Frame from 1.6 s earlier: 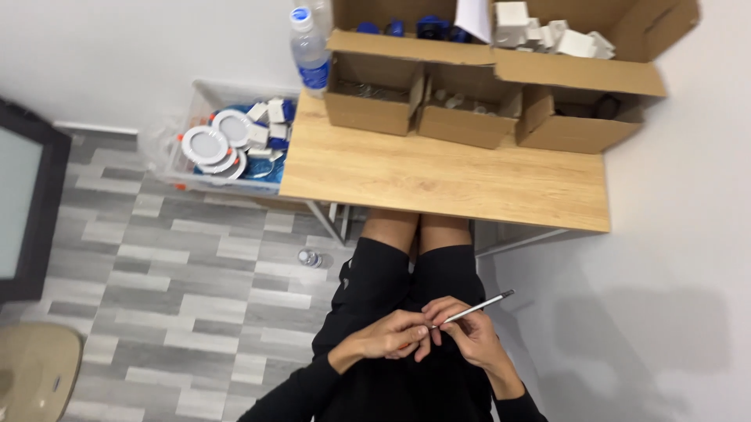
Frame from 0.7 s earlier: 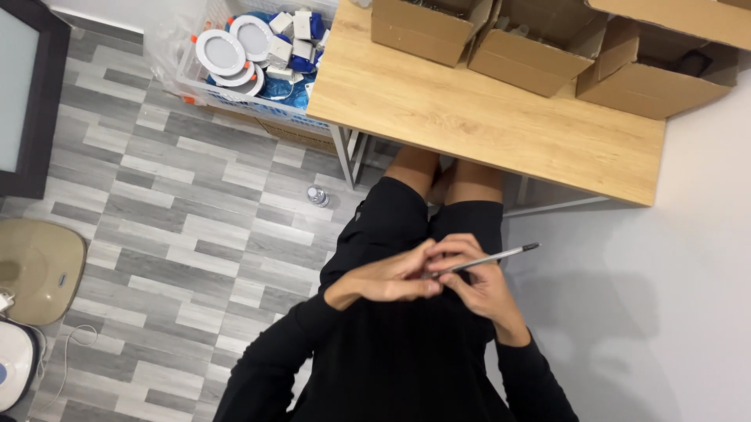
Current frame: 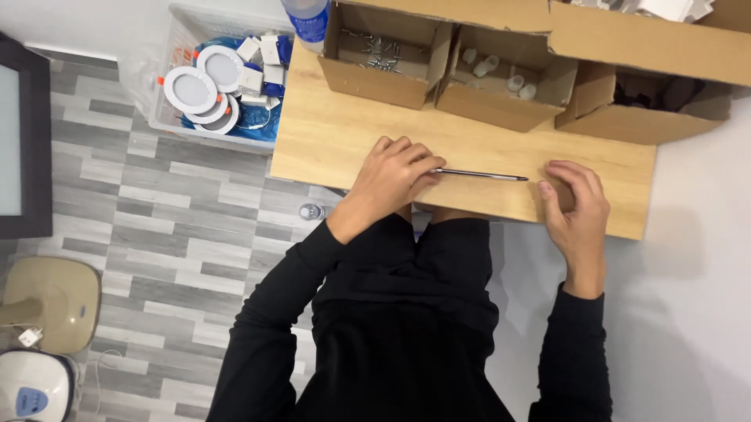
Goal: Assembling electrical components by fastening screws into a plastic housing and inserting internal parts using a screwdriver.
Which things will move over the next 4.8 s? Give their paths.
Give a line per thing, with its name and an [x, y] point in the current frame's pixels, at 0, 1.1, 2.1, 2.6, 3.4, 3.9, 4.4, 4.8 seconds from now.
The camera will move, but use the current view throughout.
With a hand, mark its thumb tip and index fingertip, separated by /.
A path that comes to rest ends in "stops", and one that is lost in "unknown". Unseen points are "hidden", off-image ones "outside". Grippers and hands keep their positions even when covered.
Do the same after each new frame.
orange-handled screwdriver: [452, 172] [459, 159] stops
clear bottle with blue label: [307, 18] outside [416, 258] [420, 264] [419, 261] [408, 257] [452, 211] [508, 195]
white and blue bottle cap: hidden outside [448, 262] [453, 265] [450, 255] [546, 232] [589, 162] [588, 163]
left hand: [436, 176]/[441, 163] [330, 10]/outside [439, 276]/[431, 232] [434, 282]/[445, 239] [432, 282]/[442, 234] [425, 295]/[439, 224] [479, 246]/[511, 238] [559, 360]/[628, 317]
right hand: [540, 180]/[548, 166] [543, 176]/[543, 178] [430, 270]/[447, 252] [476, 277]/[443, 274] [474, 265]/[453, 274] [528, 251]/[542, 256] [577, 173]/[595, 163] [575, 174]/[592, 161]

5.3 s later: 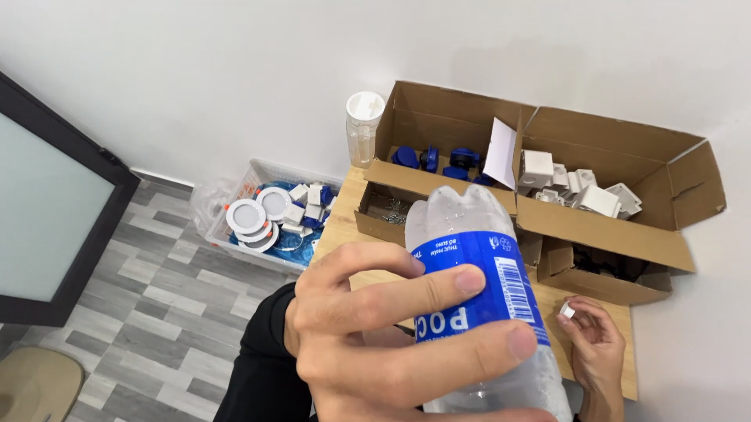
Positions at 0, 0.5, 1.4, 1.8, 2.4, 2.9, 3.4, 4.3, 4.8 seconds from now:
clear bottle with blue label: [483, 311] [490, 318] [439, 366] [411, 379] [409, 383] [395, 370] [365, 344] [346, 175] [350, 176]
white and blue bottle cap: [567, 311] [567, 312] [499, 368] [438, 370] [434, 377] [416, 355] [381, 334] [342, 155] [347, 152]
left hand: [546, 398]/[535, 391] [540, 393]/[557, 417] [453, 403]/[463, 342] [426, 407]/[435, 356] [417, 411]/[430, 361] [407, 396]/[416, 347] [377, 373]/[384, 318] [366, 184]/[339, 154] [283, 249]/[281, 239]
right hand: [561, 322]/[571, 309] [560, 323]/[570, 310] [496, 389]/[502, 365] [446, 395]/[435, 374] [424, 393]/[437, 375] [429, 379]/[412, 361] [497, 358]/[487, 356] [587, 320]/[578, 333] [604, 320]/[589, 339]

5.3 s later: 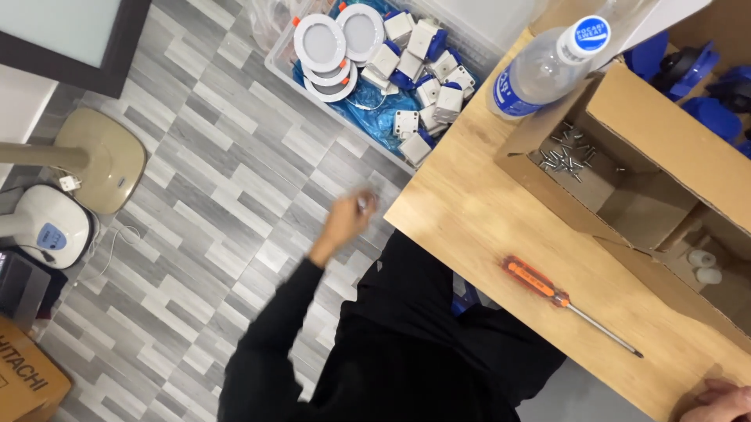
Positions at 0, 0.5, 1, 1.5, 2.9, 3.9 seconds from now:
white and blue socket housing: [383, 62] [387, 62] [347, 85] [473, 331] [601, 364] [606, 376]
left hand: [372, 201]/[375, 192] [389, 77]/[387, 41] [347, 101]/[326, 87] [473, 356]/[493, 323] [640, 397]/[644, 397] outside/[644, 406]
right hand: outside/[701, 389] [744, 391]/[710, 388] [747, 379]/[713, 380] [728, 391]/[703, 395] [569, 362]/[626, 343] [571, 367]/[621, 356]

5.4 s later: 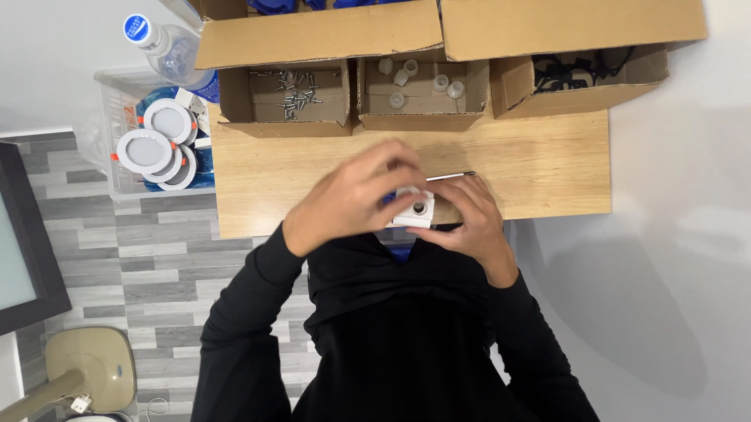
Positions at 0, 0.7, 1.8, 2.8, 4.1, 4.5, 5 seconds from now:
orange-handled screwdriver: [429, 178] [396, 183] [479, 233] [492, 238] [477, 238] stops
white and blue socket housing: [410, 209] [409, 205] [398, 225] [369, 206] stops
left hand: [421, 192]/[421, 185] [374, 195]/[377, 179] [436, 259]/[445, 240] [396, 229]/[363, 186] [388, 225]/[370, 188] [390, 225]/[370, 187] [379, 224]/[370, 187]
right hand: [411, 222]/[426, 184] [412, 224]/[425, 181] [512, 269]/[510, 241] [545, 248]/[546, 240] [521, 241]/[515, 238] [509, 257]/[519, 237] [511, 251]/[523, 238]

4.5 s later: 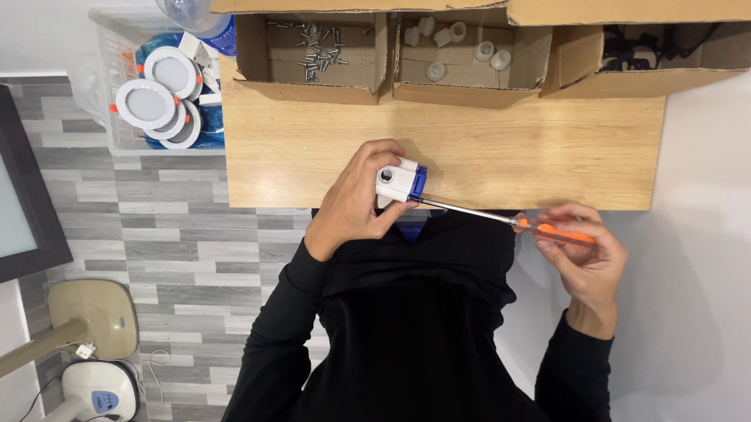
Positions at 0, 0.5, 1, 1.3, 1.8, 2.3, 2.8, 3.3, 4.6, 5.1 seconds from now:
right hand: [539, 247]/[554, 227] [540, 240]/[556, 228] [548, 230]/[553, 219] [554, 230]/[554, 215] [552, 241]/[562, 218] [553, 242]/[570, 228] [554, 238]/[568, 223] [563, 221]/[562, 215] [559, 232]/[562, 221] [571, 227]/[556, 222]

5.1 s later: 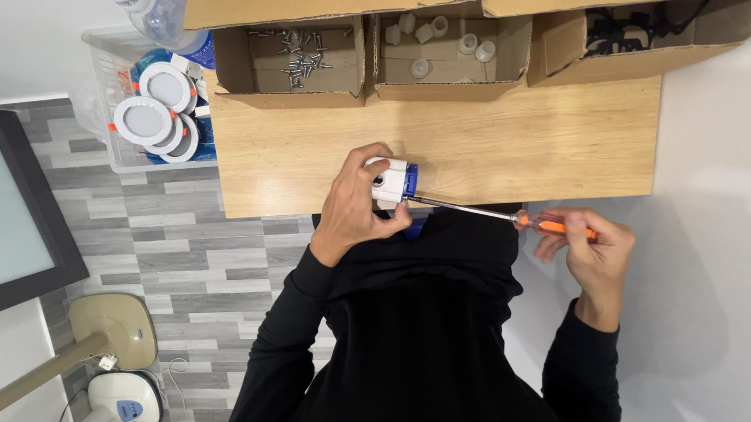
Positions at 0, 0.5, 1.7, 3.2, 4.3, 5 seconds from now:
orange-handled screwdriver: [510, 217] [514, 220] [551, 211] [525, 206] [520, 207] [516, 209]
left hand: [405, 199]/[386, 164] [407, 199]/[386, 164] [319, 74]/[299, 75] [427, 208]/[419, 171] stops
right hand: [566, 218]/[551, 214] [548, 242]/[560, 239] [597, 242]/[610, 236] [596, 217]/[594, 209] [565, 222]/[576, 210] [570, 217]/[561, 200]

